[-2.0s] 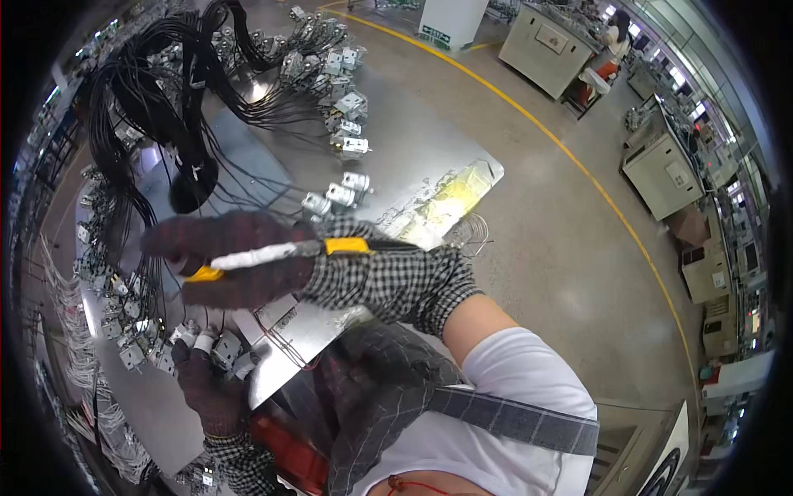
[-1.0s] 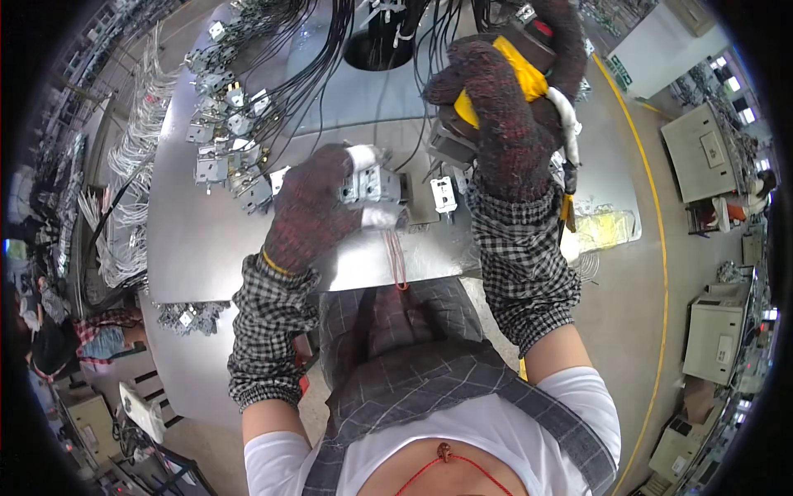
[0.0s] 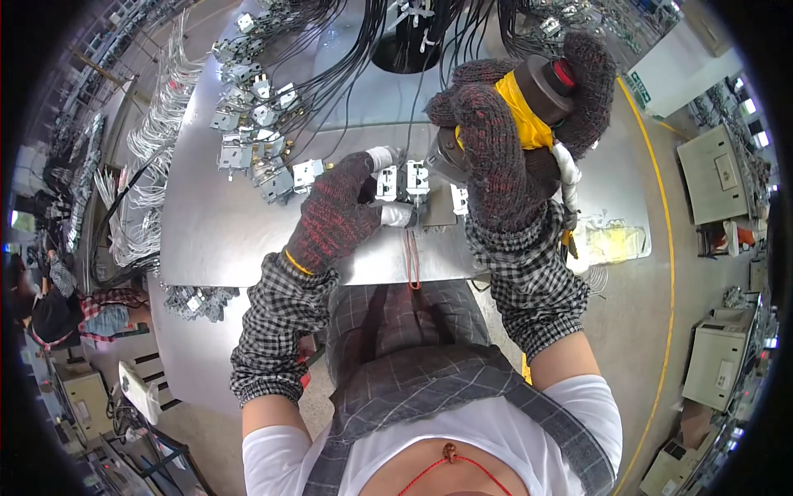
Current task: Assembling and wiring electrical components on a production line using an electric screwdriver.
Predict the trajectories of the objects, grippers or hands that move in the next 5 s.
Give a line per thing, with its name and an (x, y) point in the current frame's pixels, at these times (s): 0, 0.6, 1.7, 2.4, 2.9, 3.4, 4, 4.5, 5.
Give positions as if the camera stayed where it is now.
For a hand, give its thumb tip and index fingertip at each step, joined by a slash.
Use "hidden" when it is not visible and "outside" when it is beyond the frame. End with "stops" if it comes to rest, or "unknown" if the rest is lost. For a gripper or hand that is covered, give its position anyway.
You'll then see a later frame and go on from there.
electric screwdriver with yellow tape: (511, 117) (526, 115) (510, 115) (533, 102) (498, 107) (472, 112) (529, 133) (473, 119) (445, 97)
metal thermostat with black lead: (387, 184) (418, 176) (449, 194) (449, 194) (449, 194) (449, 194) (451, 227) hidden hidden
metal thermostat with black lead: (307, 175) (307, 175) (308, 208) (406, 167) (416, 181) (416, 181) (411, 202) hidden hidden
metal thermostat with black lead: hidden hidden hidden hidden hidden (319, 215) (416, 177) hidden hidden
left hand: (410, 218)/(394, 160) (432, 213)/(413, 153) (326, 236)/(296, 170) (429, 210)/(413, 141) (369, 167)/(351, 101) (335, 226)/(322, 175) (440, 205)/(419, 154) (391, 228)/(374, 174) (326, 253)/(300, 178)
right hand: (523, 110)/(543, 46) (516, 93)/(600, 49) (461, 106)/(559, 32) (527, 69)/(616, 33) (432, 106)/(508, 24) (411, 125)/(466, 33) (519, 104)/(626, 43) (420, 116)/(493, 44) (397, 98)/(467, 24)

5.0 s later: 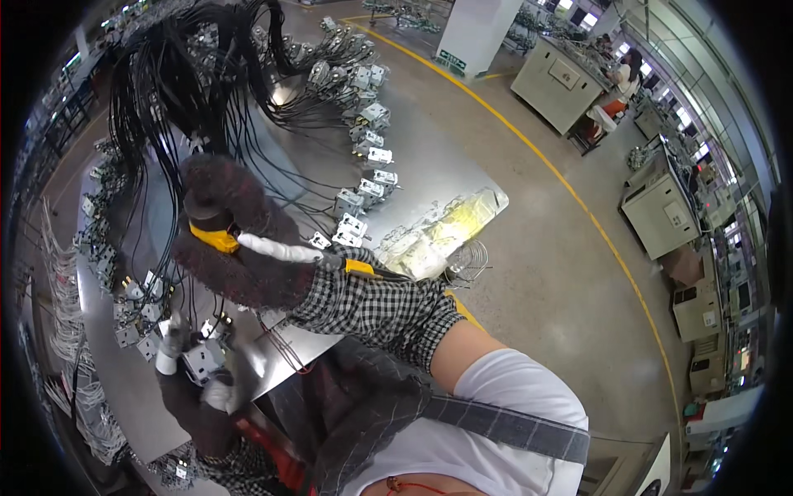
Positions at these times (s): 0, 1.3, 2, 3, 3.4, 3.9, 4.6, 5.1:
electric screwdriver with yellow tape: (213, 233) (241, 214) (241, 228) (257, 206) (246, 214) (248, 215) (258, 215) (263, 199)
metal thermostat with black lead: hidden (267, 289) (267, 289) (230, 297) hidden hidden hidden hidden
metal thermostat with black lead: (204, 360) (231, 293) (209, 308) (261, 290) (293, 269) (293, 269) hidden hidden
metal thermostat with black lead: hidden hidden (214, 327) (236, 300) (263, 289) (263, 289) (263, 289) (281, 275)
metal thermostat with black lead: hidden (184, 352) (202, 362) (222, 312) (245, 287) (242, 287) (247, 287) (264, 291)
left hand: (218, 379)/(175, 331) (272, 301)/(241, 265) (220, 371)/(180, 339) (266, 312)/(231, 276) (267, 312)/(232, 275) (269, 306)/(233, 272) (280, 320)/(234, 265) (273, 313)/(231, 265)
right hand: (188, 252)/(197, 170) (213, 203)/(262, 100) (217, 239)/(231, 136) (238, 185)/(303, 73) (216, 207)/(275, 104) (222, 207)/(280, 102) (243, 213)/(260, 145) (256, 194)/(252, 133)

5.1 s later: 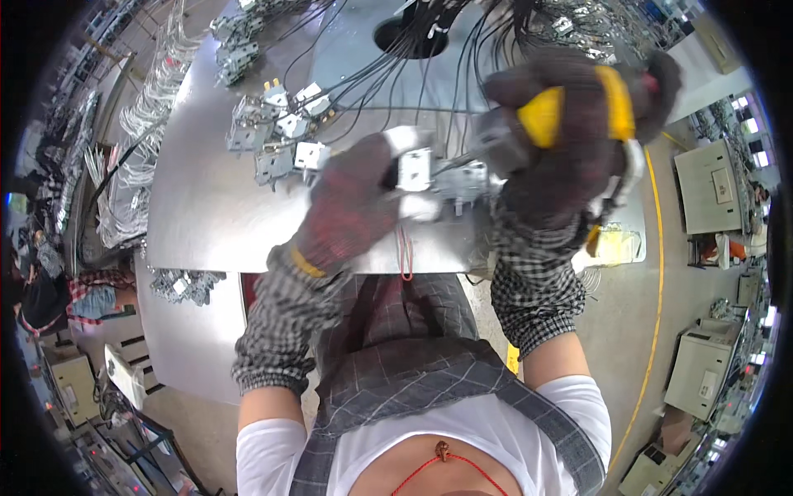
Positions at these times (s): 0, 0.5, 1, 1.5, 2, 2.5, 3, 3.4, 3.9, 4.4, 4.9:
electric screwdriver with yellow tape: (564, 114) (534, 112) (524, 108) (520, 107) (575, 110) (547, 109) (543, 112) (525, 111) (524, 112) (551, 98) (541, 108)
metal thermostat with black lead: (451, 184) (450, 193) (450, 193) (450, 193) (484, 199) (469, 203) (469, 203) hidden hidden hidden hidden
metal thermostat with black lead: (415, 170) (419, 163) (419, 169) (419, 169) (451, 195) (444, 201) (444, 201) (444, 201) (444, 201) (465, 200) (467, 197)
metal thermostat with black lead: hidden hidden (351, 170) (386, 200) (411, 163) (414, 162) (419, 165) (451, 189) stops
metal thermostat with black lead: hidden hidden hidden hidden hidden hidden hidden (360, 176) (333, 174) (402, 178) (421, 169)
left hand: (439, 209)/(424, 136) (431, 200)/(410, 142) (282, 180)/(257, 127) (397, 229)/(394, 173) (429, 190)/(419, 129) (425, 192)/(418, 137) (423, 196)/(415, 147) (397, 210)/(379, 144) (344, 191)/(341, 143) (420, 215)/(399, 141) (424, 195)/(418, 138)
right hand: (570, 106)/(590, 55) (528, 89)/(617, 48) (536, 96)/(582, 48) (564, 99)/(528, 76) (592, 80)/(651, 61) (543, 79)/(629, 50) (530, 81)/(618, 48) (561, 95)/(524, 59) (593, 97)/(529, 50) (581, 72)/(612, 33) (524, 82)/(616, 43)

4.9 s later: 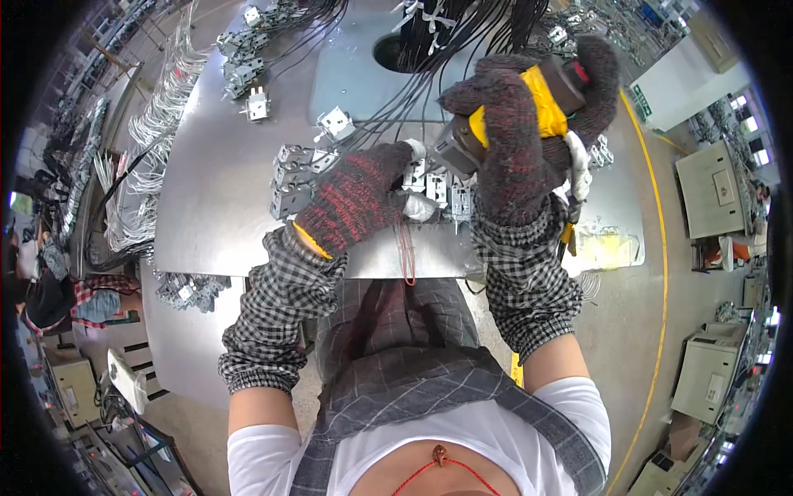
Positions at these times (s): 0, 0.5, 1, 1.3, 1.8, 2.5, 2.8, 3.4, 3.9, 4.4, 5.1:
electric screwdriver with yellow tape: (518, 112) (510, 107) (499, 125) (465, 218) (567, 175) (509, 110) (492, 112) (477, 110) (474, 111) (488, 106) (518, 110)
metal thermostat with black lead: (415, 176) (407, 175) (407, 175) (407, 175) (407, 175) (424, 185) (419, 186) (419, 186) (419, 186) (419, 186) (447, 185)
metal thermostat with black lead: hidden hidden (335, 198) (321, 187) (345, 200) (400, 171) (405, 170) (399, 170) (399, 170) (399, 170) (423, 173)
metal thermostat with black lead: hidden hidden hidden hidden hidden hidden hidden (334, 196) (345, 205) (342, 205) (388, 171)
metal thermostat with black lead: hidden hidden hidden hidden hidden hidden hidden (322, 165) (322, 187) (322, 211) (367, 175)
left hand: (419, 201)/(413, 147) (349, 228)/(337, 180) (340, 213)/(337, 172) (323, 206)/(324, 153) (351, 218)/(352, 168) (414, 196)/(400, 147) (408, 196)/(398, 151) (282, 173)/(281, 125) (340, 226)/(328, 181) (356, 230)/(341, 171) (412, 208)/(390, 148)
right hand: (498, 88)/(589, 44) (447, 89)/(424, 66) (493, 108)/(499, 65) (459, 201)/(445, 186) (581, 141)/(578, 133) (502, 85)/(590, 40) (472, 106)/(546, 49) (462, 102)/(526, 35) (454, 101)/(520, 40) (464, 86)/(549, 42) (531, 94)/(600, 54)

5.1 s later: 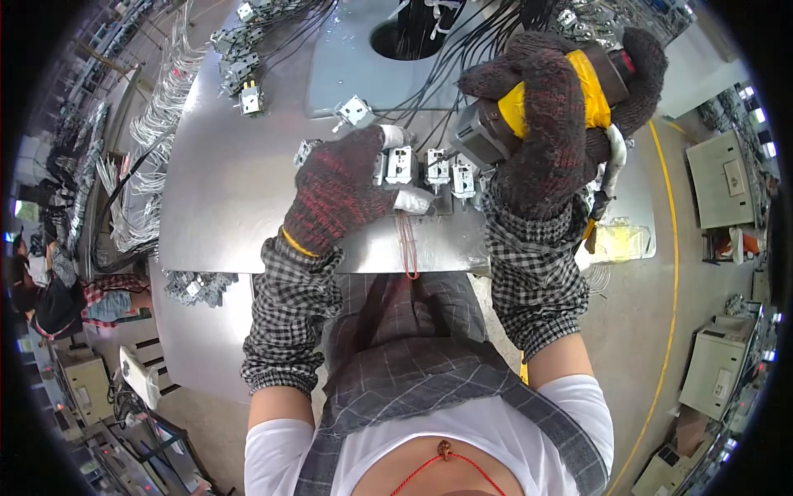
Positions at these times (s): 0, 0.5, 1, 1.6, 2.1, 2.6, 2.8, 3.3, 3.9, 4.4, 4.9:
electric screwdriver with yellow tape: (545, 99) (517, 112) (510, 114) (522, 104) (507, 111) (512, 108) (512, 110) (549, 98) (523, 100) (522, 106) (459, 121)
metal thermostat with black lead: (399, 165) (414, 166) (438, 200) (438, 200) (438, 200) (438, 200) (438, 200) (455, 203) (470, 207) hidden hidden
metal thermostat with black lead: (377, 169) (379, 172) (381, 177) (414, 163) (415, 164) (412, 166) (412, 166) (438, 174) (443, 191) stops
metal thermostat with black lead: hidden hidden hidden hidden hidden (359, 182) (349, 175) (399, 181) (416, 164) (406, 173) (406, 173)
metal thermostat with black lead: hidden hidden hidden hidden hidden hidden hidden (324, 153) (324, 153) (354, 172) (346, 180)
left hand: (426, 204)/(401, 139) (431, 209)/(405, 143) (399, 216)/(388, 146) (426, 194)/(414, 144) (421, 195)/(410, 140) (358, 204)/(362, 155) (382, 204)/(371, 148) (427, 214)/(410, 143) (427, 199)/(418, 140) (373, 189)/(357, 119) (345, 192)/(349, 139)
right hand: (561, 82)/(631, 42) (540, 112)/(561, 38) (557, 96)/(585, 44) (505, 78)/(608, 32) (470, 83)/(579, 22) (530, 93)/(573, 36) (538, 86)/(563, 34) (554, 66)/(627, 28) (579, 105)/(550, 40) (589, 95)/(532, 60) (409, 107)/(453, 61)

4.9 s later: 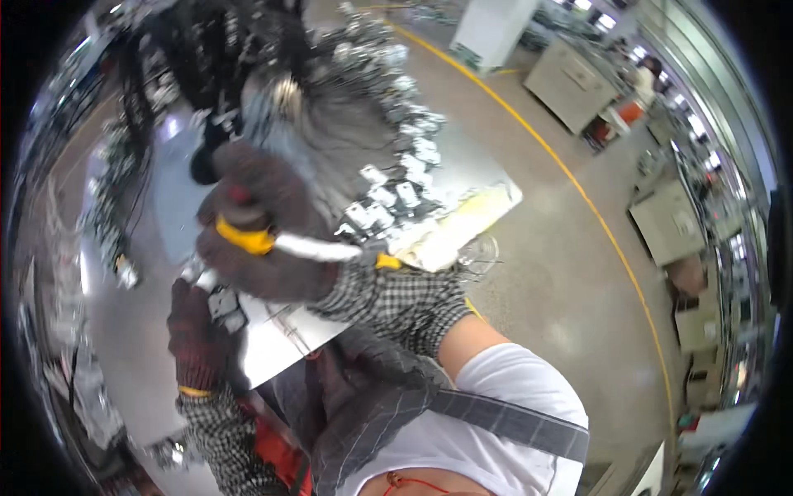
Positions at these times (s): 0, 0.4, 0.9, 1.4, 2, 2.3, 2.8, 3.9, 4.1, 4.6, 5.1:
electric screwdriver with yellow tape: (244, 233) (240, 231) (256, 216) (270, 209) (261, 218) (250, 226) (253, 215) (327, 152) (298, 166) (285, 178) (261, 204)
metal thermostat with black lead: hidden hidden hidden (221, 255) (216, 251) (209, 301) (224, 292) (257, 275) (222, 283) (235, 284) (248, 285)
metal thermostat with black lead: (223, 303) (229, 300) (234, 300) (239, 300) (239, 300) (234, 320) (237, 333) (275, 263) (242, 271) (261, 262) (260, 265)
left hand: (231, 310)/(210, 267) (238, 316)/(207, 267) (197, 312)/(204, 282) (219, 275)/(206, 229) (213, 258)/(205, 227) (214, 312)/(208, 283) (241, 331)/(232, 275) (292, 291)/(257, 239) (265, 294)/(241, 252) (284, 288)/(246, 252) (285, 304)/(244, 248)
right hand: (209, 243)/(217, 193) (212, 253)/(216, 163) (224, 223)/(240, 159) (236, 206)/(293, 101) (227, 222)/(243, 151) (212, 237)/(221, 159) (214, 218)/(225, 175) (316, 115)/(353, 55) (287, 149)/(337, 65) (262, 175)/(322, 87) (226, 207)/(248, 121)

